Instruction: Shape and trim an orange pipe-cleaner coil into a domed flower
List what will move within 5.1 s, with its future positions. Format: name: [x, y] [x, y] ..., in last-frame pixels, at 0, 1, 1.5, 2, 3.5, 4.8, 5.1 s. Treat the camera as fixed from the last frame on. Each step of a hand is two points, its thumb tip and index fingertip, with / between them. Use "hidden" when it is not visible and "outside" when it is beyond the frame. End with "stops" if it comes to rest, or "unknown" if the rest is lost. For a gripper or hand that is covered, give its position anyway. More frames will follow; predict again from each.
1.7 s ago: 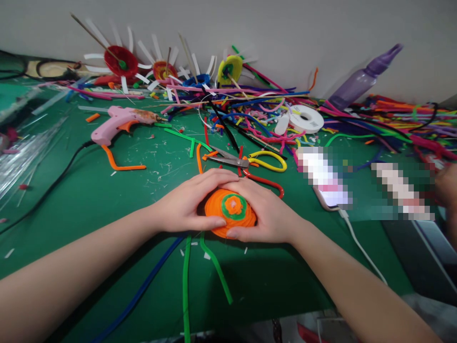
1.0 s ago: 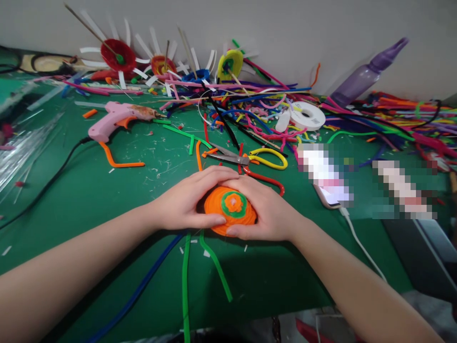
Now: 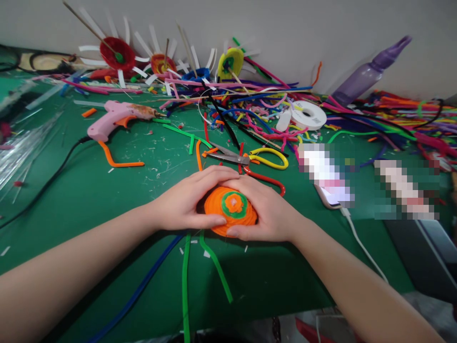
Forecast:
orange pipe-cleaner dome with green ring: [231, 209] [231, 210] [242, 195] [258, 180] [232, 186] [220, 191] [222, 191]
left hand: [229, 227]/[241, 179] [229, 226]/[242, 177] [201, 183]/[214, 166] [227, 247]/[224, 250] [220, 219]/[239, 189] [214, 189]/[227, 201] [224, 197]/[233, 200]
right hand: [222, 237]/[217, 188] [223, 230]/[217, 187] [235, 208]/[236, 172] [257, 178]/[264, 156] [237, 212]/[235, 159] [234, 209]/[229, 164] [232, 202]/[226, 164]

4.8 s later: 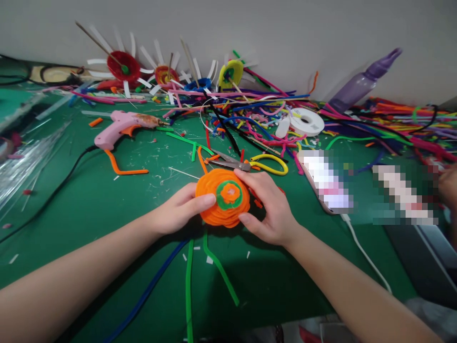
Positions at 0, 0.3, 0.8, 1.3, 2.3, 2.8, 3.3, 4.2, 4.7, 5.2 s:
orange pipe-cleaner dome with green ring: [223, 198] [224, 199] [223, 191] [221, 186] [218, 181] [218, 181] [231, 179] [228, 180] stops
left hand: [217, 197]/[229, 208] [226, 205]/[234, 206] [229, 200]/[227, 207] [228, 193]/[227, 186] [223, 190]/[228, 187] [226, 191]/[232, 185] [198, 189]/[236, 186] [214, 189]/[228, 189] [213, 179]/[220, 195] [207, 170]/[199, 194]
right hand: [236, 216]/[231, 173] [234, 209]/[228, 172] [235, 190]/[226, 166] [228, 193]/[226, 162] [229, 193]/[229, 162] [218, 207]/[228, 159] [229, 198]/[232, 155] [225, 203]/[234, 157] [228, 200]/[231, 158] [223, 200]/[229, 157]

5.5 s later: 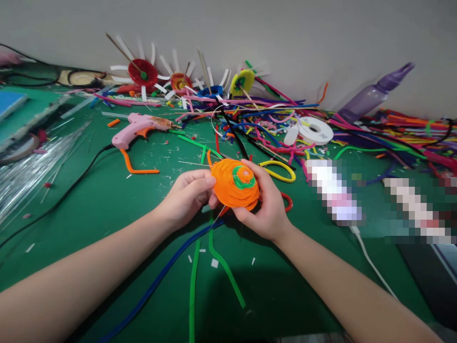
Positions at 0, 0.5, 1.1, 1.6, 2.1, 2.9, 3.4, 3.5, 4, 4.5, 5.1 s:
left hand: [220, 177]/[213, 194] [221, 178]/[214, 193] [220, 176]/[215, 193] [217, 174]/[218, 188] [217, 173]/[222, 185] [212, 172]/[214, 183] [209, 173]/[210, 187] [210, 173]/[209, 188] [210, 174]/[212, 188] [209, 174]/[210, 187] [212, 169]/[214, 176]
right hand: [233, 204]/[240, 163] [228, 207]/[235, 165] [228, 209]/[234, 167] [228, 209]/[233, 168] [228, 209]/[233, 168] [227, 210]/[231, 168] stops

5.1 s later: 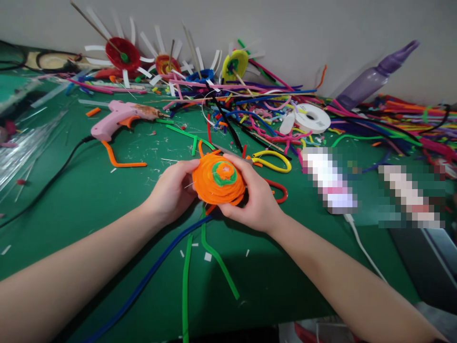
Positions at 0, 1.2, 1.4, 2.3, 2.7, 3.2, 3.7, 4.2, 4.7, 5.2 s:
orange pipe-cleaner dome with green ring: [218, 179] [219, 179] [221, 179] [224, 179] [223, 178] [217, 182] [216, 183] [214, 184] stops
left hand: [202, 160]/[205, 168] [202, 158]/[207, 167] [199, 152]/[201, 178] [205, 159]/[216, 159] [204, 155]/[215, 159] [197, 154]/[216, 159] [203, 159]/[216, 160] [200, 159]/[216, 159] [200, 155]/[212, 160] [205, 153]/[215, 159]
right hand: [218, 204]/[220, 159] [218, 204]/[222, 158] [220, 201]/[225, 157] [220, 204]/[227, 156] [222, 203]/[225, 157] [218, 209]/[218, 163] [218, 209]/[217, 162] [215, 209]/[216, 163] [212, 211]/[210, 162] [213, 212]/[212, 164]

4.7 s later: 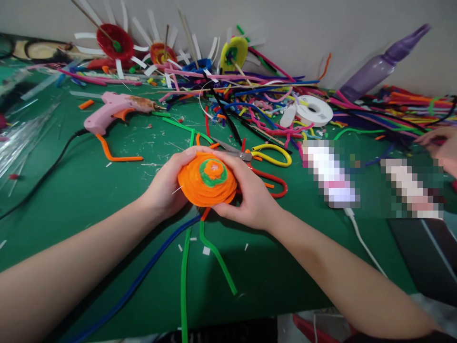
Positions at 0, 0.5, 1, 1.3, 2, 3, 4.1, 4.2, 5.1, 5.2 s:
orange pipe-cleaner dome with green ring: [208, 179] [209, 179] [209, 176] [209, 170] [209, 167] [209, 167] [208, 168] [208, 168] [205, 169] [205, 170]
right hand: [210, 205]/[208, 155] [211, 205]/[209, 156] [212, 201]/[214, 155] [216, 194]/[223, 154] [218, 188]/[228, 153] [217, 190]/[226, 154] [215, 191]/[222, 154] stops

